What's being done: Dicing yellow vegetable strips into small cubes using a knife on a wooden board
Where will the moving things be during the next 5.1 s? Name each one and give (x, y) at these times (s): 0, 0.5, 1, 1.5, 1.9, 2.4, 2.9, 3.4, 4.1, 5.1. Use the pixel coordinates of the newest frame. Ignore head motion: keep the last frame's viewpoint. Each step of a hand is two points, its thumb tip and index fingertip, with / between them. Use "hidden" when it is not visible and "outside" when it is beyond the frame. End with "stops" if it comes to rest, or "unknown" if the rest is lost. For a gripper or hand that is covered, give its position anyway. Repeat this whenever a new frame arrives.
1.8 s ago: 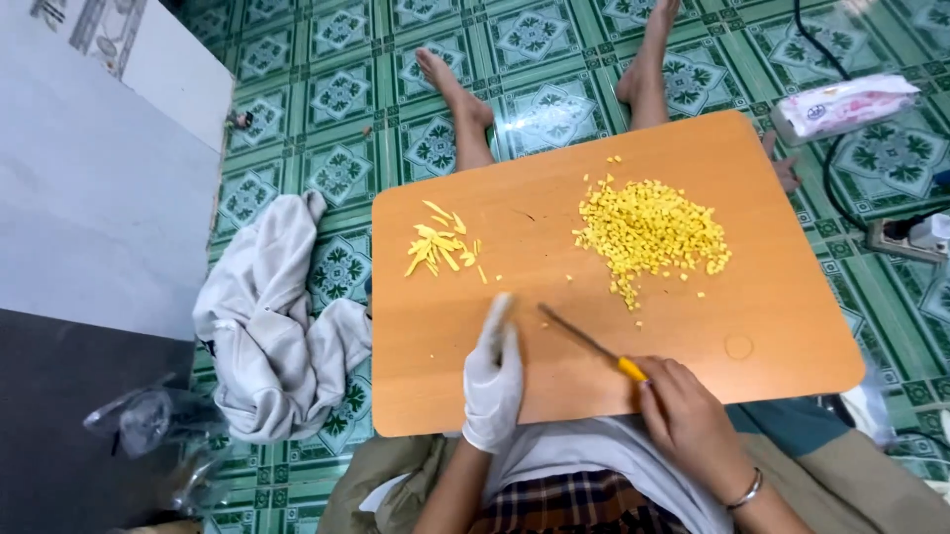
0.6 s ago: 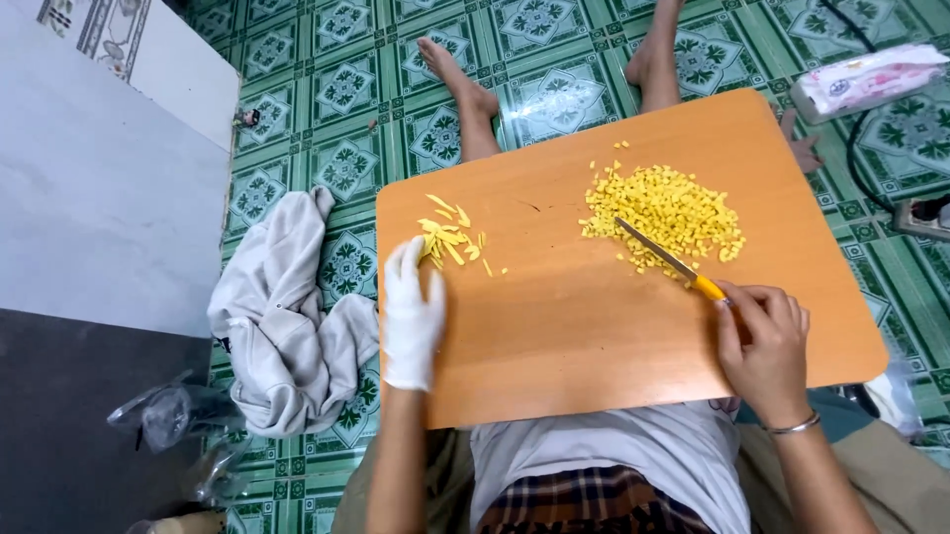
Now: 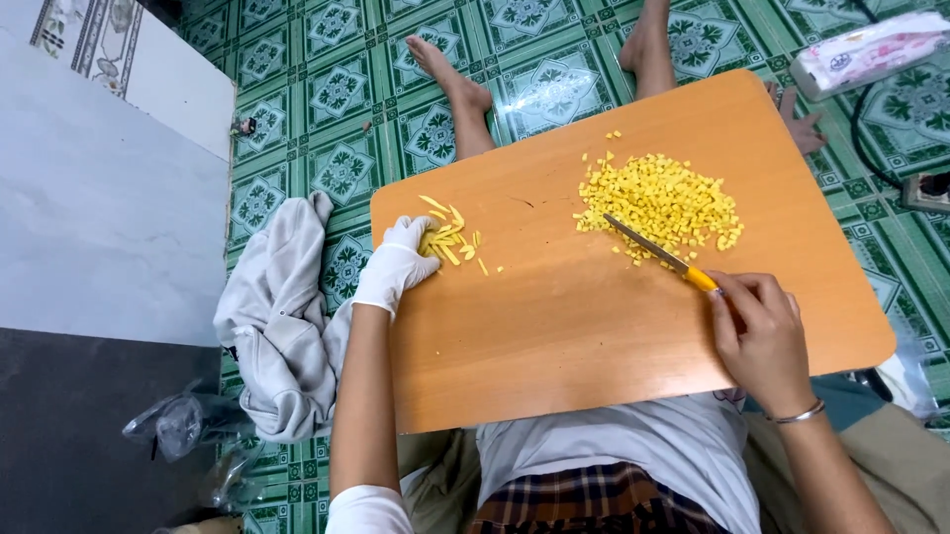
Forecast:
yellow-handled knife: (665, 255) (668, 258) (666, 255) (660, 254) (664, 254) (663, 254) (662, 253) (660, 254) (620, 289) (577, 334)
small bunch of yellow vegetable strips: (432, 236) (431, 235) (514, 303) (538, 311) (552, 308) (541, 315) (550, 311) (557, 308) (546, 313) (538, 314)
left hand: (429, 261)/(435, 228) (421, 248)/(426, 233) (506, 310)/(507, 286) (526, 312)/(520, 296) (542, 335)/(545, 307) (539, 357)/(533, 342) (559, 321)/(542, 302) (550, 317)/(546, 298) (553, 331)/(545, 310) (543, 328)/(534, 309)
right hand: (716, 300)/(714, 279) (718, 300)/(716, 277) (715, 296)/(714, 275) (711, 294)/(709, 273) (713, 296)/(711, 274) (711, 295)/(709, 271) (710, 293)/(708, 272) (708, 293)/(706, 271) (668, 330)/(667, 306) (611, 392)/(608, 342)

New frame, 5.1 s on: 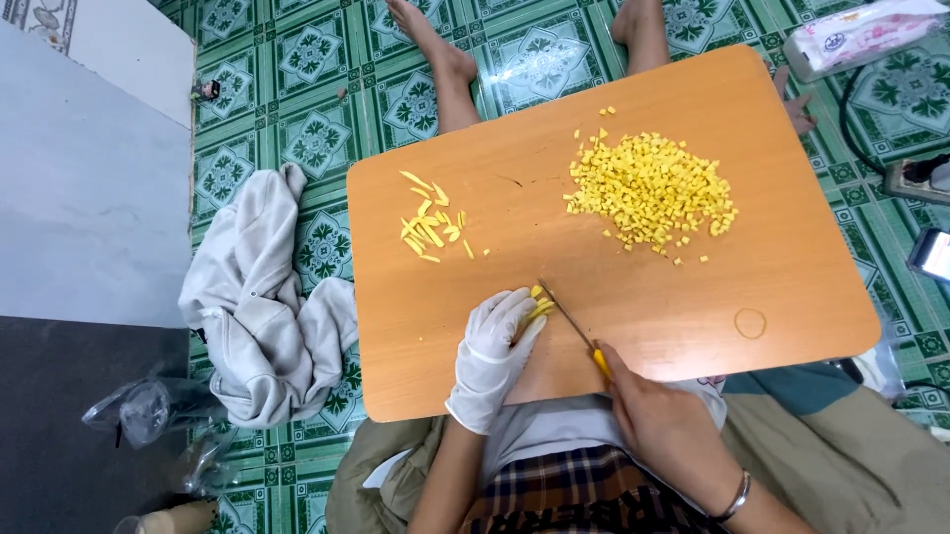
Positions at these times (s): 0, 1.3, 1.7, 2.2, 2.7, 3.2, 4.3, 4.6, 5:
yellow-handled knife: (576, 328) (567, 322) (567, 324) (556, 310) (575, 315) (562, 322) (566, 331) (553, 309) (573, 325)
right hand: (611, 389)/(608, 336) (598, 391)/(587, 331) (597, 392)/(585, 333) (578, 365)/(568, 309) (607, 387)/(593, 327) (594, 386)/(579, 329) (599, 394)/(584, 337) (574, 363)/(565, 312) (603, 387)/(590, 331)

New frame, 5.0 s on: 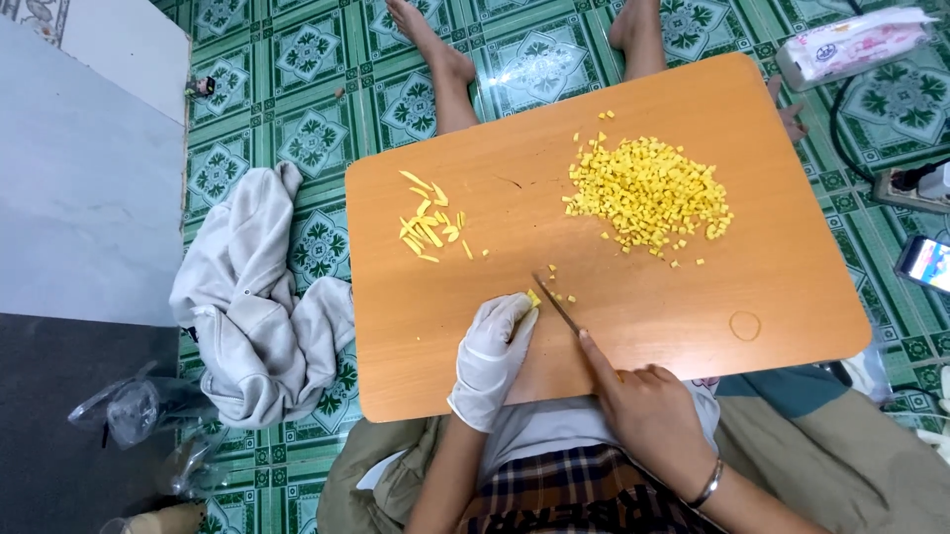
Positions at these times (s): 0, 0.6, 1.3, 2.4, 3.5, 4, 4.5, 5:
yellow-handled knife: (572, 323) (561, 321) (551, 317) (557, 321) (555, 326) (557, 325) (575, 328) (558, 331)
right hand: (600, 385)/(588, 329) (585, 381)/(576, 324) (572, 370)/(563, 316) (589, 379)/(581, 330) (585, 385)/(574, 334) (582, 378)/(568, 329) (604, 387)/(600, 337) (592, 387)/(583, 342)

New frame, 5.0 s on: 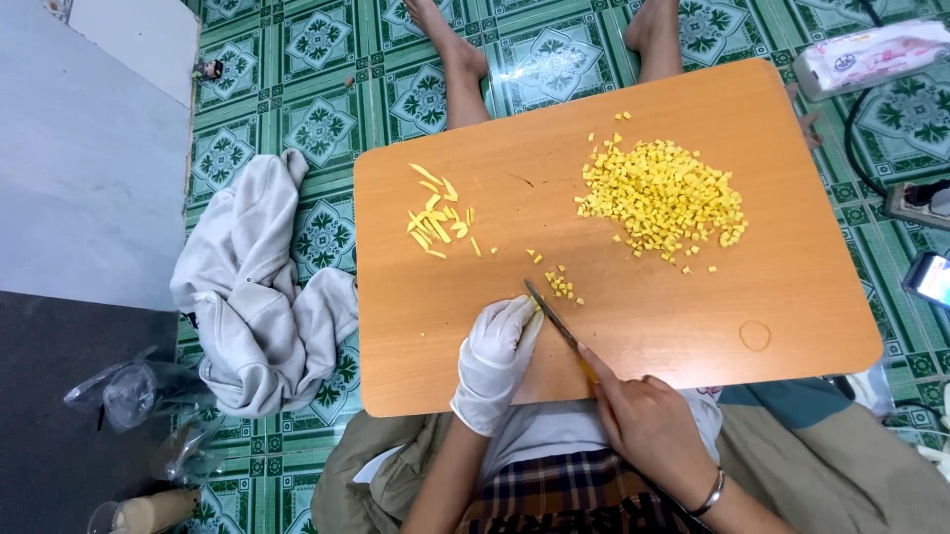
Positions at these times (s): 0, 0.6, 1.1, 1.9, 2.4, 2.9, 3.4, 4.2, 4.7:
right hand: (599, 390)/(591, 344) (599, 394)/(588, 346) (598, 399)/(583, 343) (587, 383)/(569, 327) (600, 388)/(592, 334) (590, 388)/(581, 341) (591, 392)/(582, 340) (604, 407)/(582, 346) (604, 406)/(590, 349)

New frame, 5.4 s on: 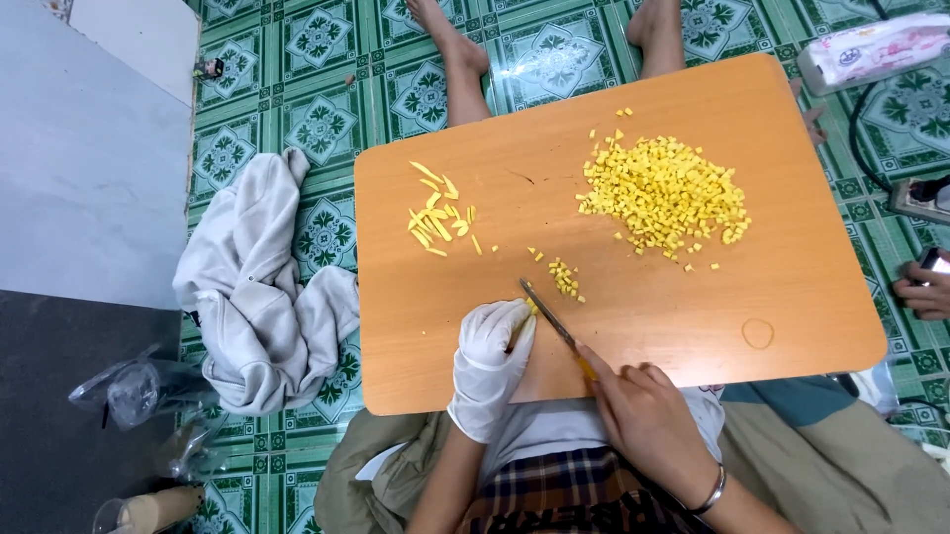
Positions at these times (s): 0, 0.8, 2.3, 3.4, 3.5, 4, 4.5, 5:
small bunch of yellow vegetable strips: (530, 309) (529, 308) (528, 306) (512, 315) stops
left hand: (532, 323)/(527, 309) (532, 319)/(526, 304) (529, 318)/(524, 308) (515, 329)/(502, 309) stops
right hand: (591, 386)/(585, 341) (588, 393)/(578, 341) (608, 383)/(604, 338) (607, 371)/(596, 328) (600, 373)/(590, 329) (592, 386)/(582, 338) (591, 390)/(579, 339) (585, 404)/(570, 343)

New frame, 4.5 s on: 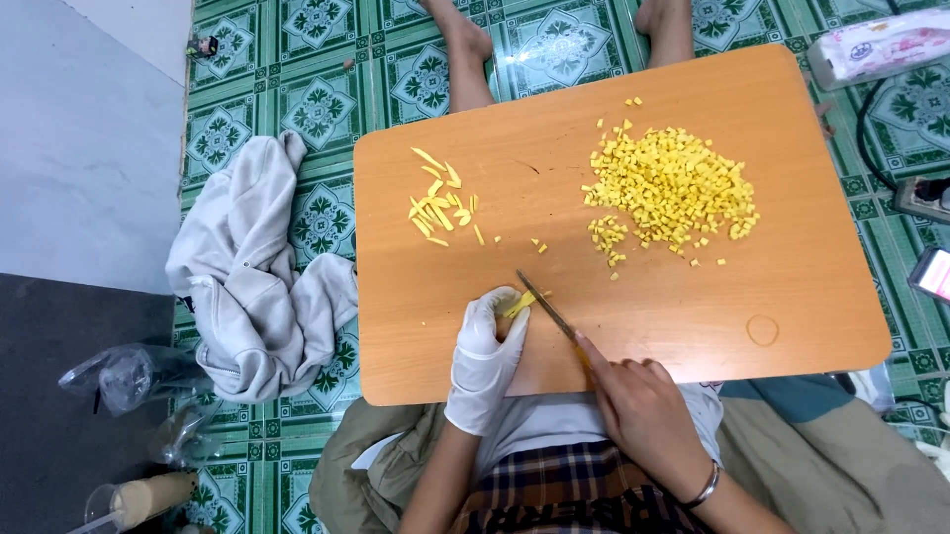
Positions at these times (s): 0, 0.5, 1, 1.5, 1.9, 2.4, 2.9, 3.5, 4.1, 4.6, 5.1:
yellow-handled knife: (563, 323) (560, 328) (584, 316) (558, 328) (559, 329) (552, 320) (571, 324) (559, 331) stops
right hand: (594, 381)/(582, 330) (587, 395)/(573, 334) (610, 380)/(607, 325) (589, 387)/(577, 334) (589, 388)/(579, 336) (588, 377)/(565, 320) (601, 389)/(595, 335) (591, 390)/(580, 334) (598, 392)/(582, 335) (597, 392)/(574, 335) (600, 385)/(585, 335)

